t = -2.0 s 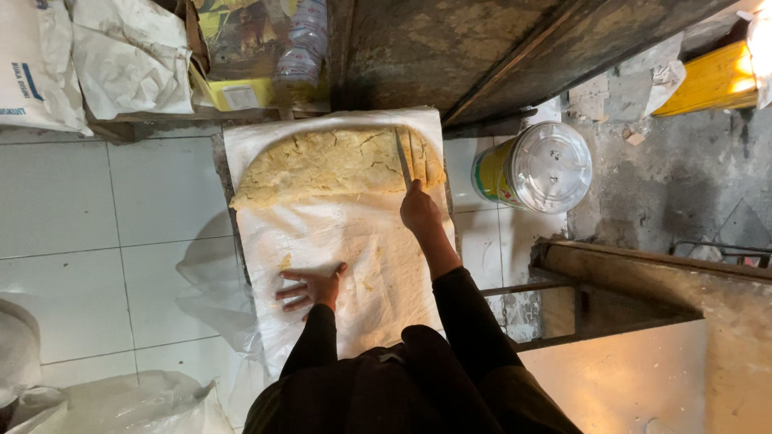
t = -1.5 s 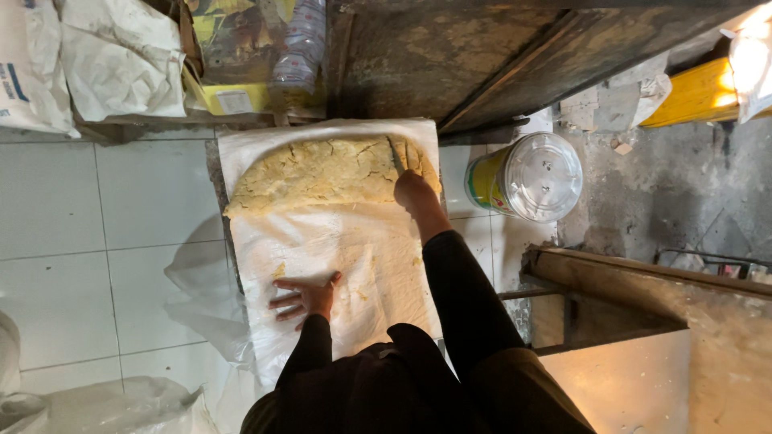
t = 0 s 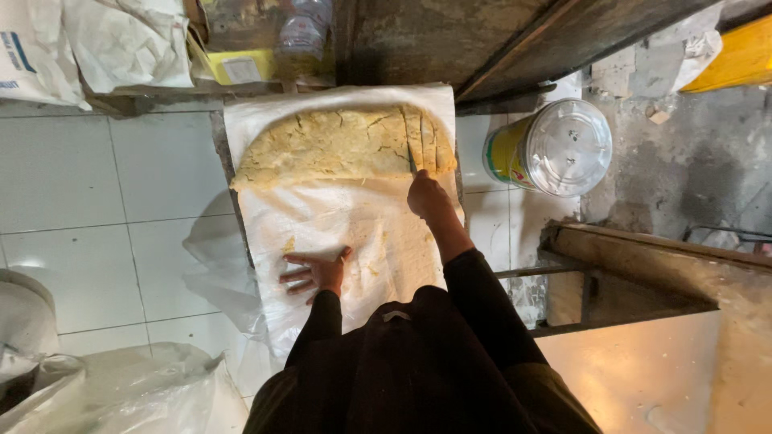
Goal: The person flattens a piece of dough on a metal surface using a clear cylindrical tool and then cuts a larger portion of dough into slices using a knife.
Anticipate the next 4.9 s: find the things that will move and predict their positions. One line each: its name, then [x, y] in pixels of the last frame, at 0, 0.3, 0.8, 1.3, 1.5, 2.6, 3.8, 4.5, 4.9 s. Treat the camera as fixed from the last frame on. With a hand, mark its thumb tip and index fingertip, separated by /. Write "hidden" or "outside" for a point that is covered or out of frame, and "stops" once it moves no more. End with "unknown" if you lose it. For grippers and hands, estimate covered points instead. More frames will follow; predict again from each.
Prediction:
large kitchen knife: [413, 163] [410, 165] [410, 187] [407, 196] [407, 185] [402, 175] [396, 150] [392, 130] [394, 135]
left hand: [349, 244]/[284, 260] [350, 249]/[286, 266] [348, 253]/[284, 269] [350, 253]/[287, 268] [355, 263]/[292, 265] [349, 251]/[286, 266] stops
right hand: [420, 193]/[421, 185] [412, 185]/[417, 177] [413, 201]/[418, 194] [410, 218]/[414, 212] [409, 205]/[413, 198] [402, 203]/[412, 198] [404, 175]/[408, 174] [400, 156]/[403, 162] [402, 161]/[405, 166]

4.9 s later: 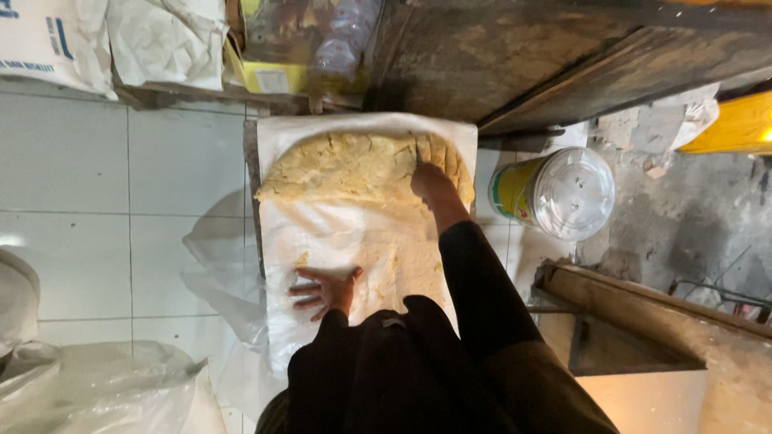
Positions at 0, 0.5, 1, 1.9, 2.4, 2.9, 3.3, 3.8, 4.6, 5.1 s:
large kitchen knife: [419, 159] [418, 169] [419, 173] [412, 204] [410, 211] [412, 212] [410, 212] [411, 222] [428, 213] [414, 204]
right hand: [423, 185]/[425, 190] [416, 191]/[420, 190] [420, 187]/[420, 191] [411, 229]/[417, 223] [409, 221]/[417, 212] [414, 226]/[417, 222] [410, 232]/[415, 226] [413, 248]/[416, 243] [422, 239]/[429, 238] [410, 213]/[417, 218]

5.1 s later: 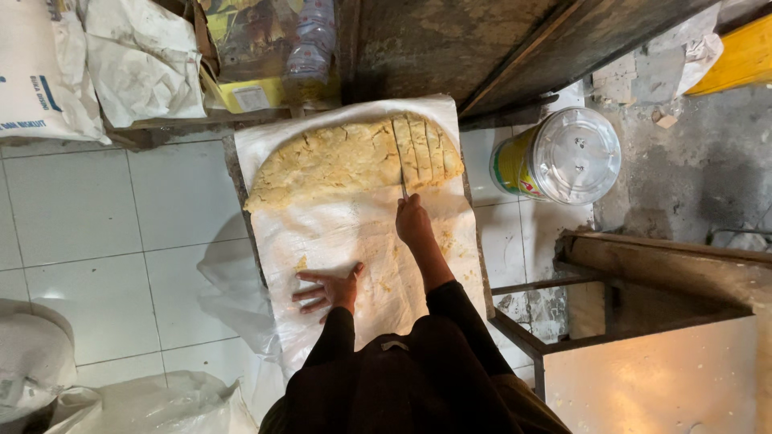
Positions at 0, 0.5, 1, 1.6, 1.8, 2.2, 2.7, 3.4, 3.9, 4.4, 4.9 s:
large kitchen knife: [404, 189] [402, 188] [409, 236] [397, 196] [390, 174] [389, 166] [388, 155] [390, 158] [392, 160] [390, 176] [393, 200]
left hand: [363, 261]/[297, 279] [364, 262]/[299, 277] [363, 267]/[300, 274] [357, 316]/[298, 284] [356, 314]/[298, 283] [357, 313]/[299, 282] [356, 312]/[300, 281] [358, 315]/[299, 286] [356, 312]/[299, 282] stops
right hand: [401, 199]/[411, 203] [399, 194]/[408, 196] [410, 261]/[420, 264] [396, 220]/[406, 218] [391, 199]/[401, 198] [388, 186]/[401, 189] [399, 181]/[402, 184] [399, 182]/[405, 174] [397, 184]/[402, 184] [388, 188]/[398, 194] [389, 212]/[401, 217]

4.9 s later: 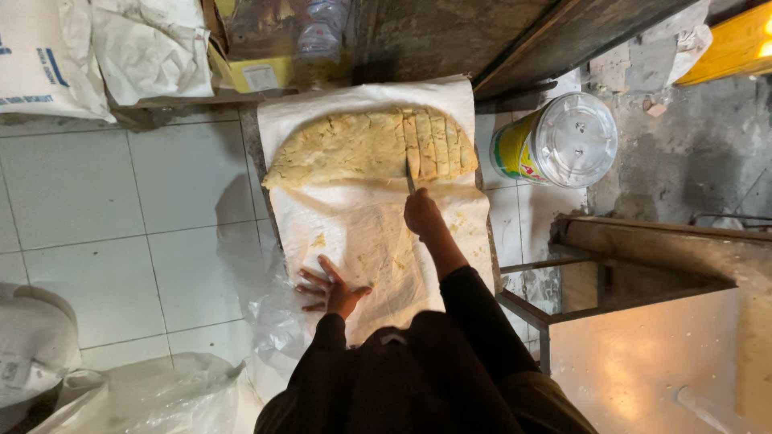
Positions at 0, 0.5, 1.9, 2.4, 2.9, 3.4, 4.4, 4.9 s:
large kitchen knife: [410, 182] [404, 180] [405, 194] [405, 186] [405, 190] [423, 238] [395, 161] [396, 155]
right hand: [407, 194]/[418, 200] [402, 186]/[412, 187] [404, 213]/[415, 213] [403, 198]/[411, 199] [404, 209]/[413, 210] [432, 264]/[430, 277] [395, 190]/[405, 186] [396, 185]/[405, 182]

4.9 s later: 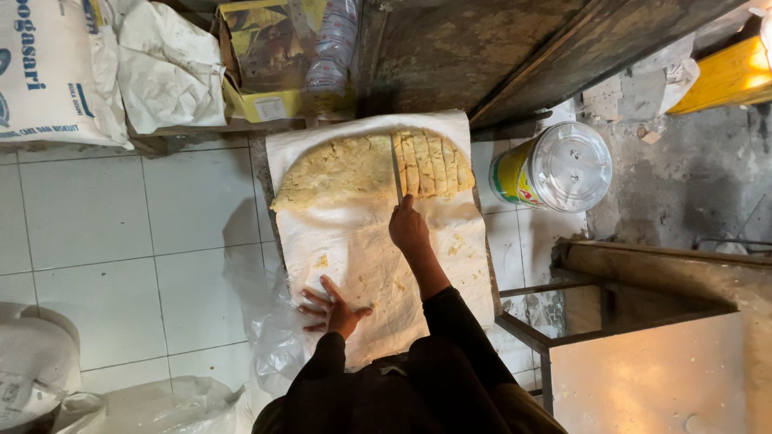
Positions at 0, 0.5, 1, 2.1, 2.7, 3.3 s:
large kitchen knife: [397, 178] [396, 176] [396, 164] [394, 174] [397, 191] [396, 200]
right hand: [396, 207]/[405, 204] [395, 205]/[405, 204] [406, 187]/[408, 187] [401, 194]/[407, 189] [401, 214]/[409, 207] [395, 212]/[404, 209]

